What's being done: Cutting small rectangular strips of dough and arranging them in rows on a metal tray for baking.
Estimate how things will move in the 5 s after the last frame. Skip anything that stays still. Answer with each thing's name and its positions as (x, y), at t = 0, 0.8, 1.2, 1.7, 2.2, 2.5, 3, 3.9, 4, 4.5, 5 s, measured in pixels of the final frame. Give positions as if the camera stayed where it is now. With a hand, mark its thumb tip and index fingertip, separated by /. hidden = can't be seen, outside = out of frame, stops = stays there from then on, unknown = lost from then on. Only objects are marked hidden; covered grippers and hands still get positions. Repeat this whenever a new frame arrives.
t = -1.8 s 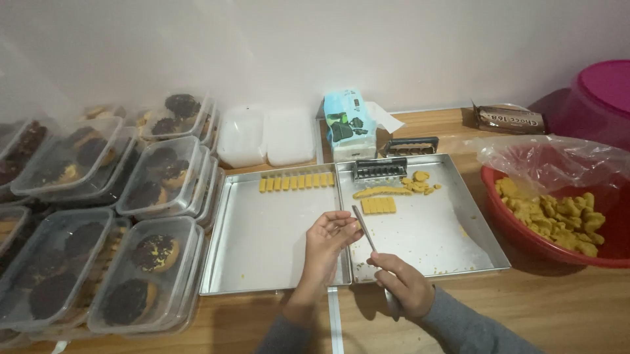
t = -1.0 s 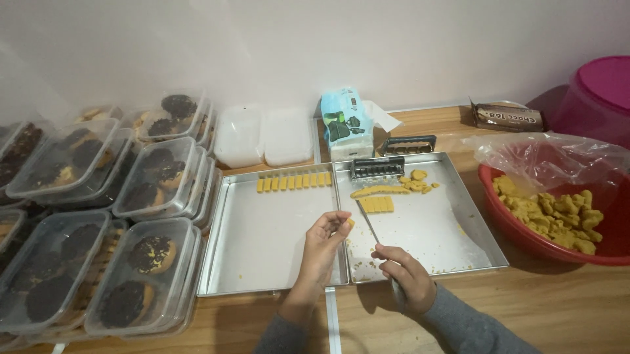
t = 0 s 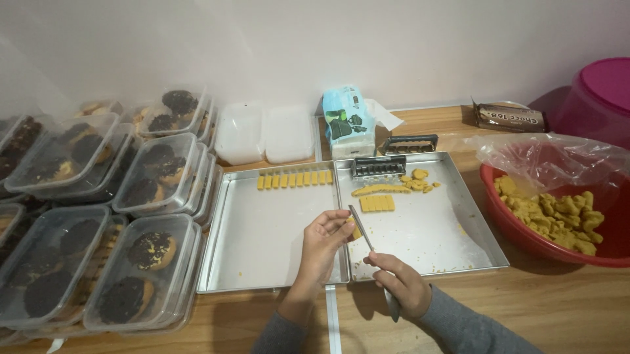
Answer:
metal spoon: (376, 258) (374, 259) (373, 258) (376, 257) (418, 221) (417, 220) (410, 224) (404, 227) (403, 227) (397, 232) (397, 233)
left hand: (353, 225)/(349, 215) (351, 223)/(347, 218) (349, 221)/(347, 217) (347, 220)/(343, 216) (346, 221)/(344, 213) (343, 218)/(342, 211) (342, 218)/(345, 210) (354, 226)/(342, 203) stops
right hand: (376, 280)/(375, 271) (376, 280)/(374, 274) (374, 282)/(372, 275) (382, 277)/(375, 272) (440, 220)/(428, 227) (441, 209)/(431, 217) (436, 210)/(424, 219) (412, 233)/(410, 233) (410, 235)/(408, 235) stops

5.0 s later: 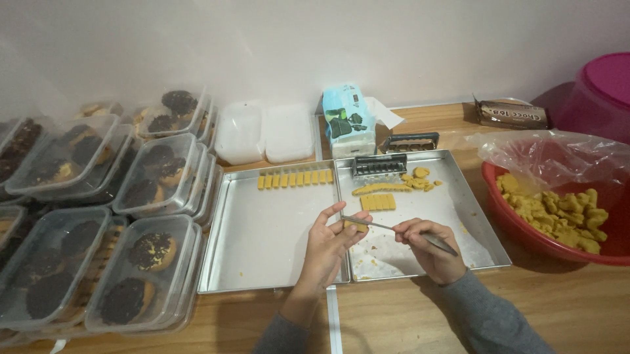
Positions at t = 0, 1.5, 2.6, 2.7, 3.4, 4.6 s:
metal spoon: (399, 231) (415, 215) (375, 258) (375, 258) (372, 257) (420, 228)
left hand: (356, 227)/(345, 205) (353, 222)/(354, 208) (359, 226)/(351, 214) (358, 226)/(350, 214) (357, 226)/(351, 217) (347, 221)/(346, 204)
right hand: (411, 235)/(408, 236) (430, 214)/(420, 217) (376, 276)/(377, 277) (376, 276)/(377, 276) (373, 277)/(373, 274) (443, 210)/(433, 224)

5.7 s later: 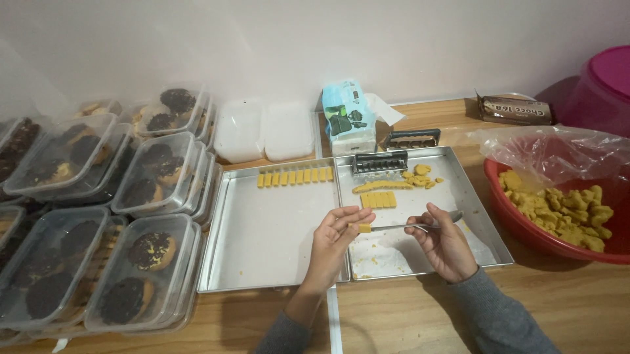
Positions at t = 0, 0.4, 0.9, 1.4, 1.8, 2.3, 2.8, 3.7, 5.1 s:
metal spoon: (415, 224) (414, 227) (413, 227) (414, 227) (418, 228) (426, 221) (441, 220) (449, 216) (420, 229)
small rectangular dough strip: (364, 228) (364, 228) (364, 229) (366, 232) (363, 240) (363, 227) (367, 229) (374, 234) (376, 240)
left hand: (359, 224)/(358, 208) (359, 225)/(359, 209) (360, 226)/(361, 211) (360, 227)/(363, 214) (361, 227)/(358, 209) (357, 224)/(364, 213) (357, 225)/(363, 211) (370, 234)/(372, 216) (376, 237)/(378, 225)
right hand: (432, 204)/(429, 221) (429, 206)/(427, 222) (427, 207)/(427, 222) (428, 207)/(428, 223) (431, 205)/(428, 224) (449, 203)/(441, 216) (470, 200)/(450, 216) (483, 205)/(459, 214) (430, 208)/(425, 220)

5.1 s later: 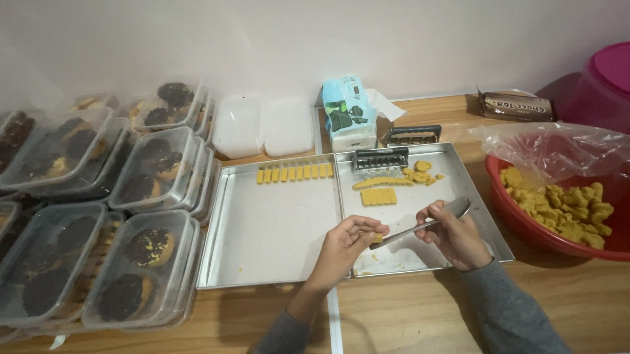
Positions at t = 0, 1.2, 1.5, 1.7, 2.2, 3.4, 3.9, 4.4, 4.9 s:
metal spoon: (421, 226) (387, 258) (380, 260) (384, 257) (404, 236) (396, 264) (390, 264) stops
small rectangular dough strip: (377, 238) (360, 219) (361, 219) (360, 219) (360, 223) (349, 216) stops
left hand: (377, 235)/(379, 223) (357, 220)/(351, 210) (359, 220)/(352, 210) (358, 220)/(351, 209) (357, 223)/(351, 212) (347, 217)/(350, 204) (347, 216)/(350, 209) (349, 216)/(352, 208) (341, 212)/(355, 204)
right hand: (431, 205)/(426, 217) (387, 268)/(388, 269) (385, 275)/(381, 274) (390, 271)/(379, 261) (405, 245)/(412, 254) (407, 276)/(397, 271) (403, 273)/(388, 271) stops

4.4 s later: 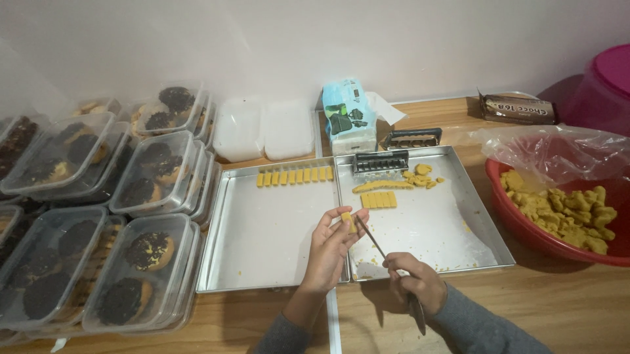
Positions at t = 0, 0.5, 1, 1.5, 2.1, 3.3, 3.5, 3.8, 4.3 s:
metal spoon: (391, 266) (391, 270) (395, 273) (407, 239) (406, 240) (423, 249) (423, 263) (419, 272) (416, 274)
small rectangular dough strip: (348, 222) (349, 222) (346, 223) (360, 234) (363, 236) (360, 230) stops
left hand: (348, 219)/(351, 211) (340, 215)/(354, 207) (342, 216)/(352, 208) (362, 227)/(369, 223) (364, 229)/(371, 226) (357, 222)/(365, 217) (366, 232)/(367, 217) (369, 237)/(369, 218) (369, 237)/(369, 219)
right hand: (402, 280)/(387, 274) (404, 281)/(392, 272) (403, 274)/(401, 284) (407, 226)/(422, 241) (409, 224)/(420, 237) (419, 228)/(430, 251) (428, 246)/(442, 269) (421, 258)/(433, 291) (417, 268)/(416, 279)

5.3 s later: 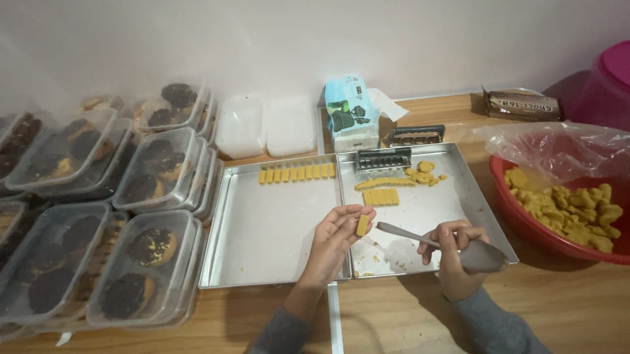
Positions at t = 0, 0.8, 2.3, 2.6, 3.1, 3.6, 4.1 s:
small rectangular dough strip: (362, 225) (300, 203) (253, 175) stops
left hand: (355, 219)/(361, 208) (301, 195)/(298, 189) (242, 170)/(245, 165) (252, 172)/(244, 165) (248, 174)/(242, 168) (247, 171)/(247, 165) (247, 176)/(248, 165)
right hand: (442, 225)/(458, 254) (436, 221)/(453, 252) (427, 220)/(449, 237) (426, 218)/(446, 237) stops

